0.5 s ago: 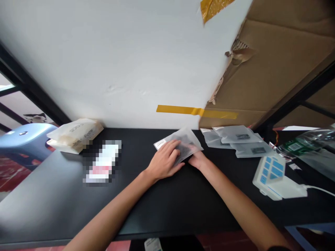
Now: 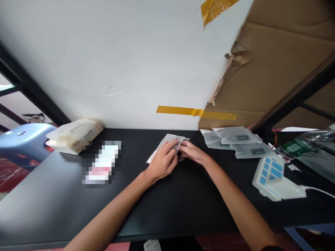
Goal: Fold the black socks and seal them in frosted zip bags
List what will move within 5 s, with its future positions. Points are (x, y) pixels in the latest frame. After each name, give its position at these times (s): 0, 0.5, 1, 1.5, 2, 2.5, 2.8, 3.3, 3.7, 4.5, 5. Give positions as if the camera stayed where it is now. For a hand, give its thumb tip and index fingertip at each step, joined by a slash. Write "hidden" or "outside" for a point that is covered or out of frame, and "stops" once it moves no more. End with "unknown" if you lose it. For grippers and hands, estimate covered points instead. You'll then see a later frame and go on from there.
frosted zip bag: (169, 148) (171, 152) (169, 146) (169, 141) (179, 149) (188, 143) (245, 118) (240, 126) (193, 144) (160, 140) (173, 136)
left hand: (176, 159)/(179, 159) (174, 156)/(177, 151) (170, 149)/(172, 145) (176, 156)/(176, 156) (177, 162)/(186, 160) (176, 157)/(182, 154) (178, 158)/(181, 151) (179, 158)/(181, 153) (178, 157)/(178, 142) (166, 151)/(170, 145) (158, 142)/(158, 143)
right hand: (172, 147)/(172, 148) (185, 154)/(187, 158) (176, 166)/(170, 168) (182, 156)/(177, 153) (195, 143)/(189, 138) (203, 144)/(193, 139) (260, 129)/(262, 123) (246, 134)/(247, 123) (197, 146)/(189, 143) (180, 149)/(179, 153) (194, 139)/(191, 141)

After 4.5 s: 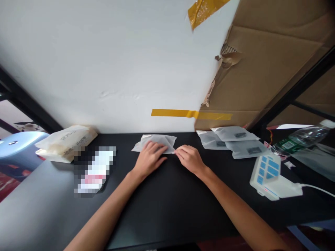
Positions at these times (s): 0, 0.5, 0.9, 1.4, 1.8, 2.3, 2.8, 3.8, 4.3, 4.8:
frosted zip bag: (155, 144) (169, 139) (165, 142) (160, 141) (160, 140) (160, 139) (163, 151) (143, 139) (175, 155) (230, 131)
left hand: (162, 155)/(166, 148) (154, 146)/(154, 147) (157, 152)/(155, 151) (159, 154)/(158, 151) (154, 150)/(154, 147) (155, 151)/(154, 145) (171, 159)/(169, 164) (129, 131)/(129, 139) (158, 142)/(159, 147) (171, 161)/(171, 154)
right hand: (177, 152)/(176, 156) (191, 141)/(187, 143) (187, 144)/(183, 146) (178, 154)/(174, 155) (174, 157)/(167, 152) (172, 158)/(167, 144) (172, 149)/(173, 147) (178, 145)/(182, 142) (186, 141)/(186, 146) (253, 133)/(264, 141)

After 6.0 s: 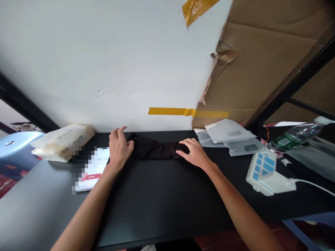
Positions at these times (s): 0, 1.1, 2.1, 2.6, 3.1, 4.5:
black sock: (154, 149) (163, 160) (158, 164) (157, 166) (158, 163) (160, 153)
left hand: (131, 139)/(127, 127) (148, 158)/(148, 155) (149, 180)/(159, 152) (163, 160)/(161, 145) (146, 148)/(141, 144) (143, 152)/(140, 152)
right hand: (178, 151)/(179, 144) (184, 157)/(180, 149) (167, 186)/(166, 151) (160, 164)/(166, 140) (176, 146)/(172, 136) (183, 141)/(180, 142)

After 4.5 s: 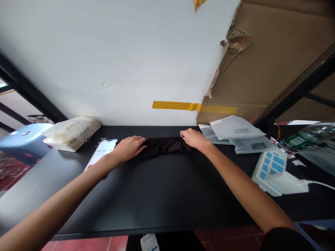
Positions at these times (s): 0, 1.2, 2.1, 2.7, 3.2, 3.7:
black sock: (162, 147) (173, 142) (179, 141) (177, 145) (149, 125) (194, 134)
frosted zip bag: (235, 128) (235, 128) (235, 128) (232, 127) (174, 146) (171, 145)
left hand: (146, 145)/(143, 145) (162, 140)/(157, 145) (178, 147)/(180, 135) (171, 151)/(176, 137) (149, 133)/(149, 128) (181, 159)/(179, 150)
right hand: (186, 136)/(183, 137) (146, 152)/(149, 139) (170, 154)/(170, 142) (219, 136)/(211, 135) (167, 171)/(160, 155) (193, 133)/(192, 128)

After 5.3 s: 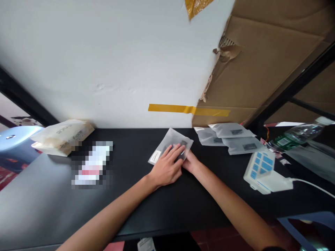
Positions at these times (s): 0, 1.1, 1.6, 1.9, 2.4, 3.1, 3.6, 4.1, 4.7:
frosted zip bag: (172, 148) (163, 148) (157, 145) (158, 142) (163, 142) (179, 148) (197, 131) (229, 124) (175, 137)
left hand: (180, 167)/(181, 165) (172, 156)/(177, 151) (165, 149)/(170, 144) (170, 157)/(171, 154) (171, 156)/(173, 155) (171, 161)/(180, 161) (166, 152)/(168, 144) (168, 151)/(171, 147) (167, 152)/(168, 141)
right hand: (175, 143)/(173, 148) (180, 157)/(178, 158) (167, 163)/(166, 164) (173, 154)/(172, 155) (178, 152)/(176, 153) (191, 139)/(188, 140) (211, 137)/(204, 127) (235, 130)/(239, 115) (179, 142)/(175, 145)

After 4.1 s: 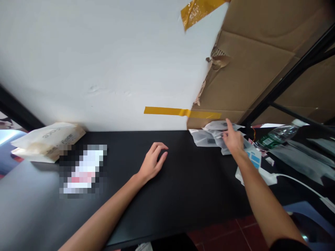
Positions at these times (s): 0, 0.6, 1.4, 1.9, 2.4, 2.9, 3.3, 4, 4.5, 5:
black sock: hidden hidden hidden hidden hidden hidden hidden (168, 151) (169, 149) (183, 139)
frosted zip bag: (222, 126) (174, 140) (157, 142) (148, 143) (161, 140) (155, 143) (155, 147) (168, 152) (166, 152) (162, 147)
left hand: (165, 153)/(168, 150) (165, 154)/(166, 143) (145, 147)/(148, 147) (161, 156)/(161, 155) (150, 151)/(149, 147) (157, 155)/(152, 161) (162, 151)/(160, 158) (157, 151)/(154, 160) (159, 149)/(159, 150) (147, 140)/(144, 149)
right hand: (227, 132)/(230, 119) (176, 144)/(172, 147) (177, 149)/(172, 148) (167, 154)/(161, 155) (181, 141)/(177, 141) (167, 155)/(161, 154) (171, 147)/(169, 144) (166, 151)/(167, 143) (164, 152)/(168, 140) (178, 137)/(181, 136)

